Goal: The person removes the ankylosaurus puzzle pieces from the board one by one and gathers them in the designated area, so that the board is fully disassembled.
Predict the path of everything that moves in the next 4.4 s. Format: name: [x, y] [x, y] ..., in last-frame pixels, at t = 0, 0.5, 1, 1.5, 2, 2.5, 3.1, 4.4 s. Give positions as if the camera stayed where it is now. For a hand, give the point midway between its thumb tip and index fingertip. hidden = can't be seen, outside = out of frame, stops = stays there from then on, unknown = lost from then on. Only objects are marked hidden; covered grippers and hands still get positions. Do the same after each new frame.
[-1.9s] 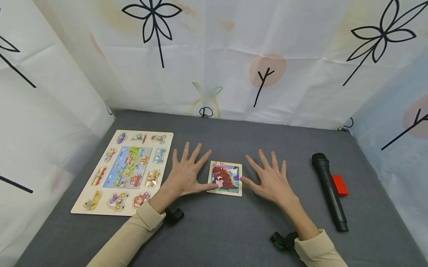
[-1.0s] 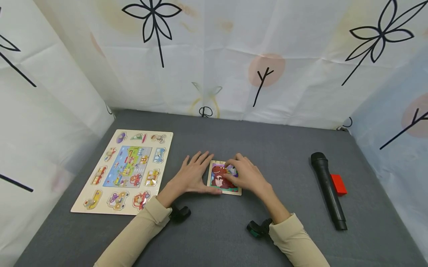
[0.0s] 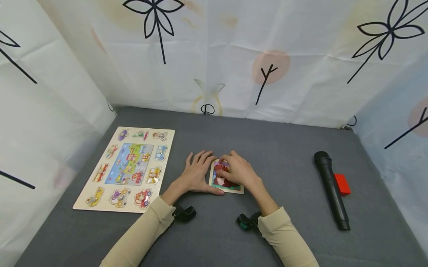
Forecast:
pink and red corner puzzle piece: [218, 166] [219, 166] [219, 166] [219, 166] [219, 166] [218, 165] [219, 164] [235, 154]
right hand: [217, 168] [216, 170] [215, 170] [215, 170] [214, 170] [214, 170] [213, 169] [234, 155]

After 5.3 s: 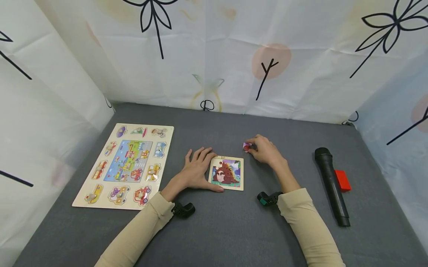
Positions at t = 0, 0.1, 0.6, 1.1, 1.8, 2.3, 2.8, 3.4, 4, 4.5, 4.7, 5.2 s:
right hand: [247, 146] [247, 146] [248, 146] [244, 144] [225, 157] [219, 167] [220, 168] [220, 169] [220, 166] stops

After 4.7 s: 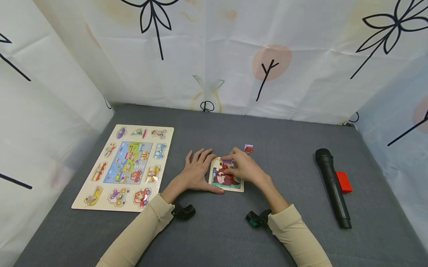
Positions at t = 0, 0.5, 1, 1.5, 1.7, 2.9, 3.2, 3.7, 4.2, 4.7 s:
red and lilac edge puzzle piece: [228, 164] [228, 163] [232, 160] [246, 154] [252, 151] [262, 149] stops
right hand: [222, 166] [222, 164] [227, 160] [242, 154] [248, 151] [258, 149] stops

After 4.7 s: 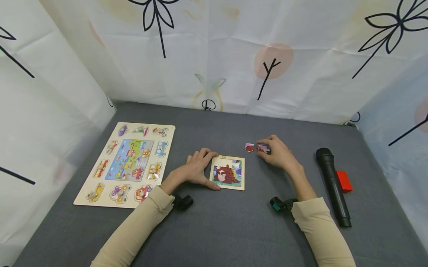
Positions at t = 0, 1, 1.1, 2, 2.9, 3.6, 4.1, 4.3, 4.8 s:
purple and green corner puzzle piece: [237, 165] [237, 165] [237, 165] [238, 166] [237, 164] [238, 165] [237, 164] [239, 163] [251, 156]
right hand: [257, 148] [235, 161] [234, 162] [234, 169] [232, 164] [232, 165] [234, 163] [235, 162] [249, 154]

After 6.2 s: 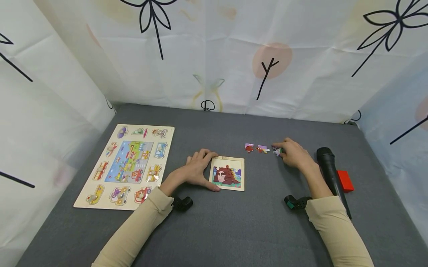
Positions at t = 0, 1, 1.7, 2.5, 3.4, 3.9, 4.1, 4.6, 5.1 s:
right hand: [276, 149] [262, 151] [227, 165] [215, 176] [215, 174] [214, 173] stops

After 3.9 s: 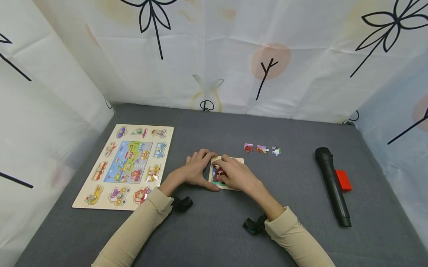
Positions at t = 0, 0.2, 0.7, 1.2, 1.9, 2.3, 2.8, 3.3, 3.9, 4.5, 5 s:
blue and dark red edge puzzle piece: [218, 171] [218, 171] [218, 171] [219, 171] [232, 166] [243, 162] [246, 161] stops
right hand: [213, 173] [213, 173] [214, 172] [215, 170] [229, 166] [239, 163] [243, 161] stops

